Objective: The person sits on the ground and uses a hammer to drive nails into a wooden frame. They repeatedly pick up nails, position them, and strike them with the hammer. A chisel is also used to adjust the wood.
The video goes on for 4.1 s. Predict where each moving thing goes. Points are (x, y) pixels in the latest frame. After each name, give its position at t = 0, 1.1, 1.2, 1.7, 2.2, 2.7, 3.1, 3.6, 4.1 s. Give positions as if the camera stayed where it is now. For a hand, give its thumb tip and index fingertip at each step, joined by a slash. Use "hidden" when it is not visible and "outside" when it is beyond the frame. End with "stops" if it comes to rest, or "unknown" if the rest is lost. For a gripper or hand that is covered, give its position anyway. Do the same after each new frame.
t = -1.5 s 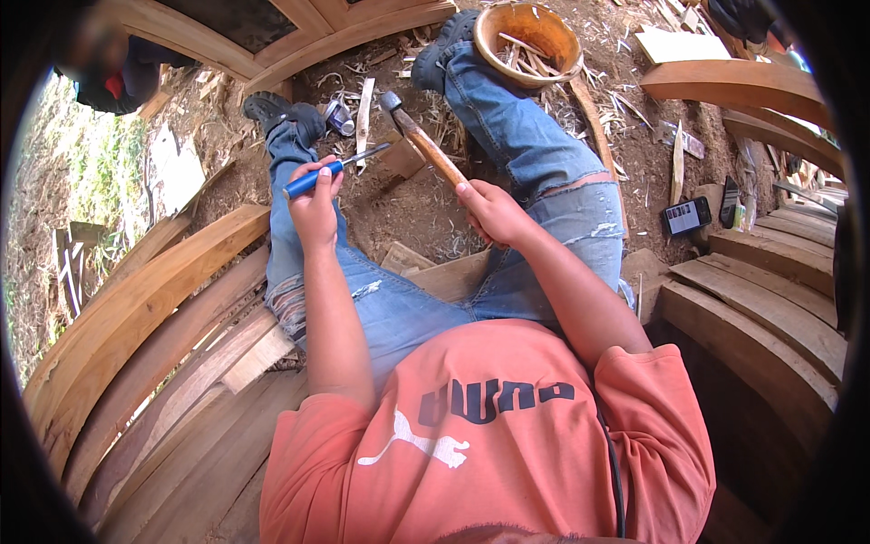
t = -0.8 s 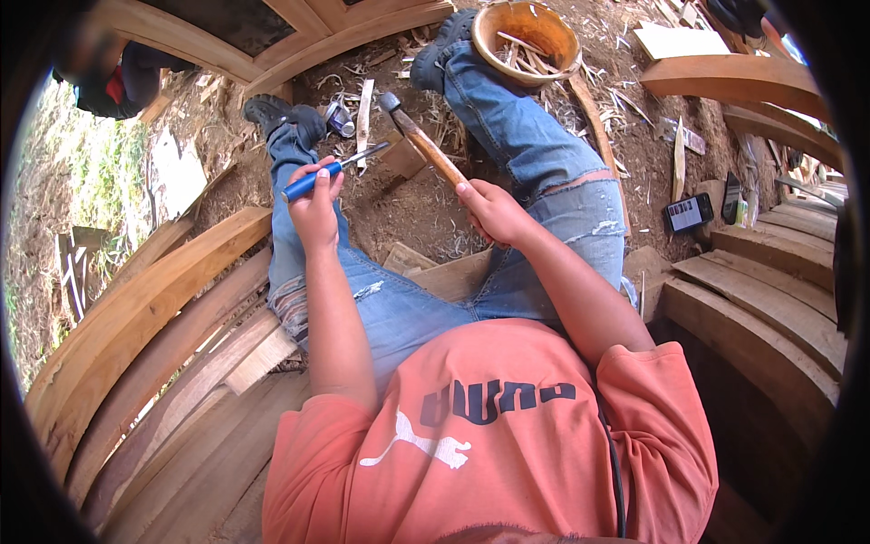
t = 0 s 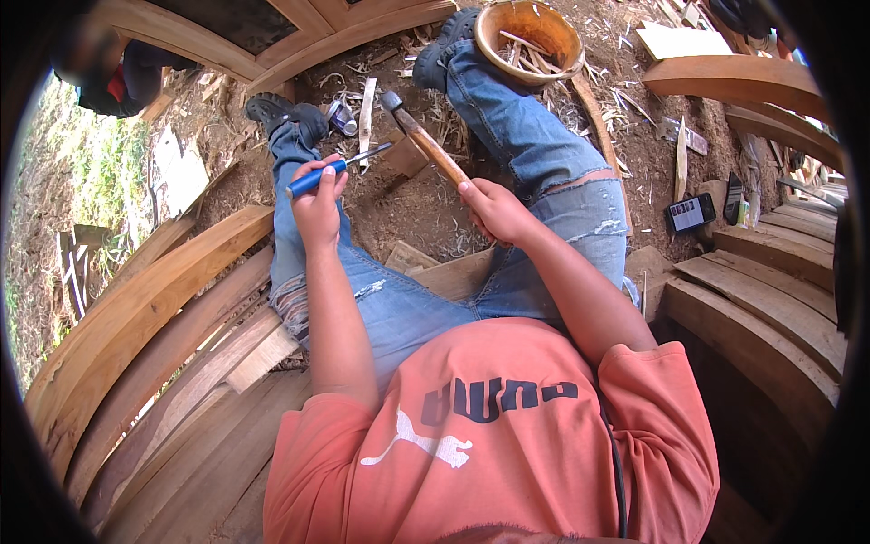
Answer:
blue-handled chisel: (334, 169) (352, 126) (350, 130) (346, 133) (355, 130) (364, 121) (371, 112) stops
wooden-handled hatchet (hammer): (427, 143) (438, 134) (438, 127) (448, 124) (437, 130) (476, 83) (407, 94) stops
left hand: (329, 168)/(322, 163) (364, 126)/(357, 119) (365, 126)/(357, 120) (361, 130)/(353, 125) (371, 129)/(362, 126) (382, 123)/(371, 120) (386, 121)/(373, 114) stops
right hand: (462, 183)/(466, 204) (467, 179)/(469, 202) (470, 177)/(471, 197) (478, 175)/(475, 193) (470, 186)/(472, 193) (480, 161)/(494, 151) (469, 151)/(483, 116) (474, 149)/(498, 131) (474, 145)/(494, 124)

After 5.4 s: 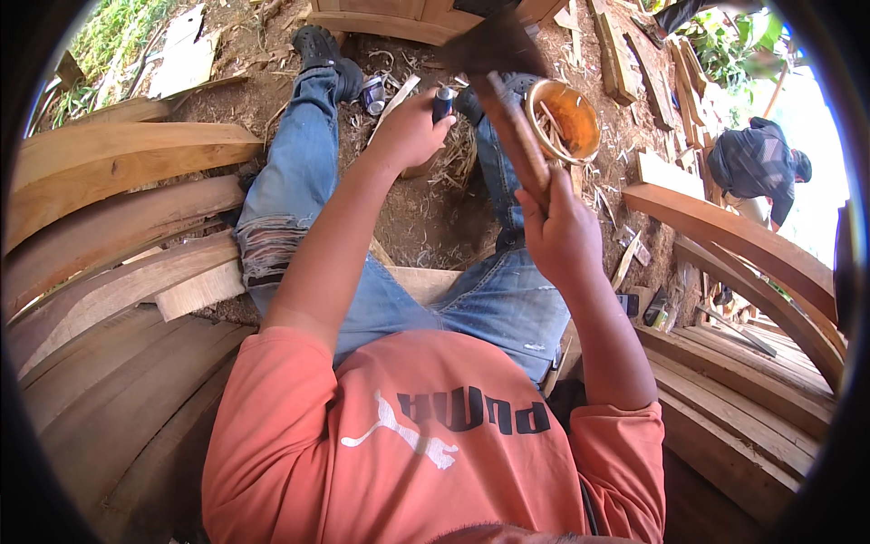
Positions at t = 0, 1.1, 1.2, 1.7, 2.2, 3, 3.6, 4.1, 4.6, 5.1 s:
blue-handled chisel: (442, 107) (447, 106) (445, 112) (439, 108) (430, 105) (420, 106) (399, 75) (404, 123) (413, 123) (433, 121)
wooden-handled hatchet (hammer): (514, 126) (535, 116) (488, 126) (511, 128) (460, 163) (459, 160) (455, 172) (454, 169) (453, 170) (497, 147)
left hand: (451, 117)/(442, 109) (455, 121)/(446, 109) (455, 118)/(446, 108) (450, 124)/(441, 111) (445, 117)/(436, 111) (437, 118)/(425, 110) (417, 77)/(402, 72) (419, 132)/(410, 121) (428, 133)/(419, 121) (448, 130)/(440, 118)
right hand: (522, 192)/(543, 187) (533, 186)/(554, 180) (524, 188)/(544, 180) (509, 179)/(524, 180) (465, 209)/(481, 211) (466, 207)/(483, 207) (459, 218)/(475, 219) (458, 216)/(473, 216) (456, 215)/(472, 216) (492, 193)/(505, 189)

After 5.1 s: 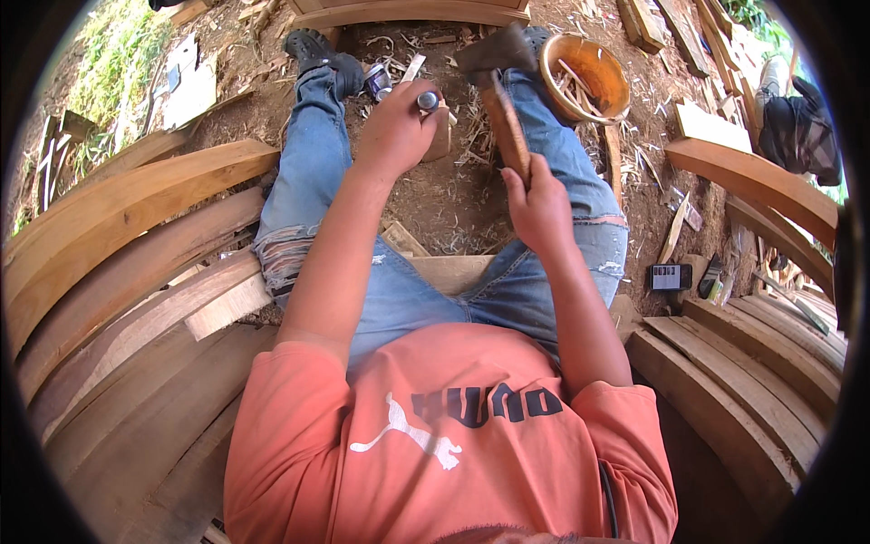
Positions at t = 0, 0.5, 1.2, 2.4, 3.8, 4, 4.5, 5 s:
blue-handled chisel: (427, 105) (432, 99) (422, 99) (401, 112) (415, 85) (423, 80) stops
wooden-handled hatchet (hammer): (504, 120) (497, 121) (484, 147) (475, 149) (486, 133) (507, 90) (478, 92) (487, 86)
left hand: (445, 111)/(434, 99) (448, 107)/(432, 97) (441, 109)/(428, 100) (416, 113)/(405, 106) (430, 95)/(418, 87) (442, 94)/(425, 89) stops
right hand: (507, 171)/(523, 165) (539, 191)/(560, 177) (493, 193)/(510, 194) (485, 197)/(502, 197) (499, 184)/(516, 183) (522, 155)/(541, 143) (519, 153)/(540, 140) (518, 147)/(542, 139)

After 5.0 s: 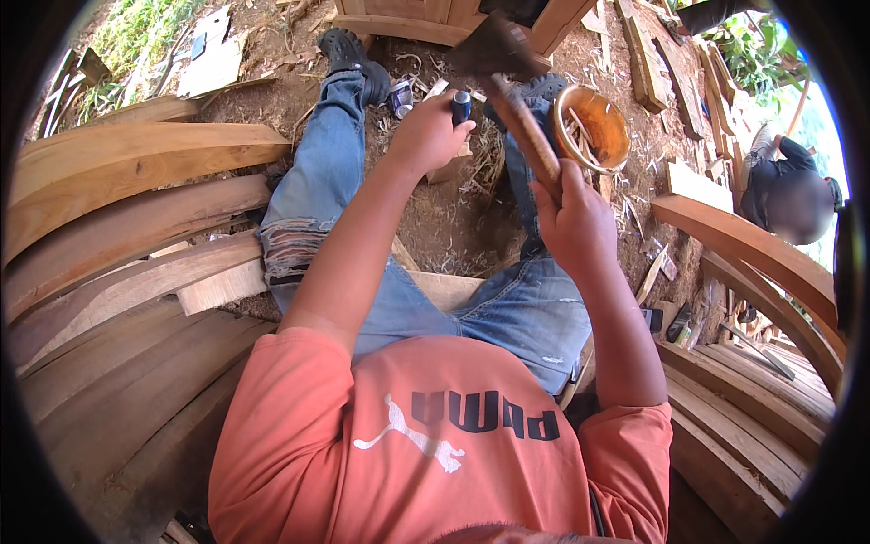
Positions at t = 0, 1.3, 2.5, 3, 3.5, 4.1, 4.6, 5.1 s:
blue-handled chisel: (461, 109) (425, 111) (436, 113) (440, 112) (446, 115) (458, 111) (454, 111) (452, 115)
wooden-handled hatchet (hammer): (521, 125) (487, 177) (484, 175) (483, 174) (527, 114) (520, 123) (518, 124) (502, 132)
left hand: (471, 125)/(458, 115) (439, 116)/(427, 110) (453, 122)/(440, 112) (457, 124)/(442, 113) (460, 126)/(447, 112) stops
right hand: (537, 183)/(558, 180) (493, 221)/(508, 222) (489, 221)/(504, 222) (488, 220)/(504, 222) (535, 173)/(558, 172) (541, 184)/(560, 184) (538, 187)/(559, 183) (533, 194)/(553, 191)

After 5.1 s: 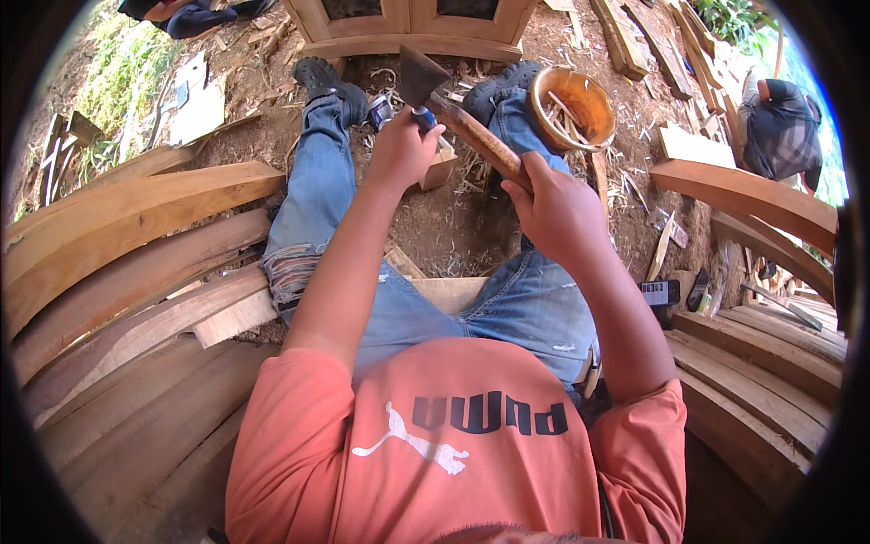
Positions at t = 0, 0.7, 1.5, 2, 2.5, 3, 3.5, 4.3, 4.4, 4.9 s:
blue-handled chisel: (426, 121) (423, 118) (415, 126) (360, 150) (397, 151) (428, 161) (412, 152) (422, 156) stops
wooden-handled hatchet (hammer): (470, 129) (477, 120) (486, 154) (460, 182) (476, 185) (504, 182) (480, 192) (475, 194) (476, 196) (478, 201)
left hand: (440, 131)/(423, 116) (440, 130)/(425, 116) (433, 131)/(419, 122) (351, 139)/(344, 141) (397, 157)/(398, 142) (421, 172)/(426, 154) (426, 160)/(412, 150) (427, 167)/(426, 161) stops
right hand: (511, 185)/(532, 178) (512, 184)/(533, 172) (489, 203)/(505, 203) (475, 225)/(491, 225) (480, 224)/(493, 222) (498, 208)/(490, 201) (476, 223)/(476, 223) (475, 228)/(474, 229) stops

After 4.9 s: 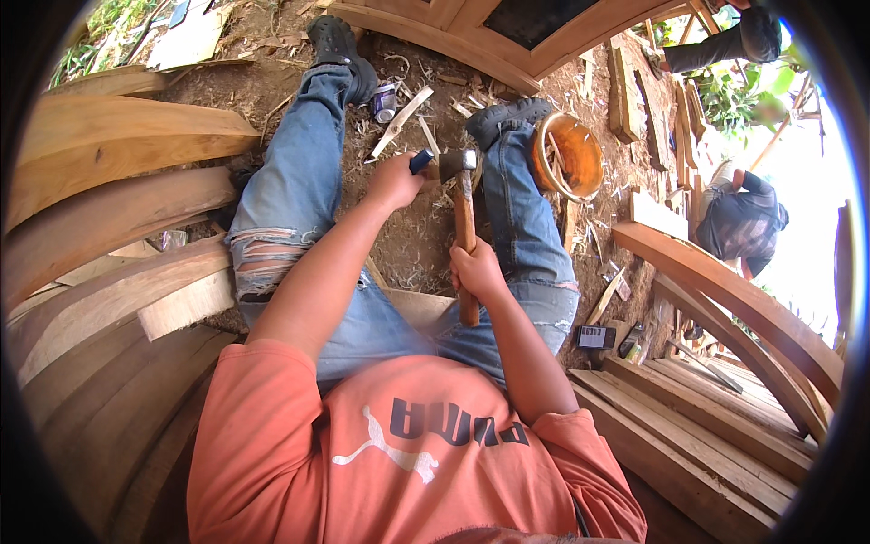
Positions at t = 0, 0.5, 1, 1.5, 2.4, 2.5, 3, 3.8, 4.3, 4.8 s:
blue-handled chisel: (420, 162) (424, 167) (425, 173) (438, 152) (430, 153) stops
wooden-handled hatchet (hammer): (465, 222) (466, 217) (465, 217) (483, 209) (460, 216) (458, 218) (459, 220) (474, 227) stops
left hand: (421, 176)/(420, 165) (429, 183)/(424, 164) (430, 182)/(425, 165) (448, 162)/(442, 147) (427, 183)/(425, 164) (427, 179)/(425, 164) (430, 182)/(426, 170) (438, 181)/(439, 169) (426, 194)/(421, 162) (432, 187)/(429, 171)
right hand: (452, 249)/(453, 252) (469, 243)/(464, 227) (470, 241)/(462, 224) (487, 246)/(484, 217) (461, 242)/(453, 233) (460, 243)/(452, 237) (461, 247)/(454, 235) (476, 253)/(464, 243) (474, 246)/(462, 248) (471, 243)/(458, 243)

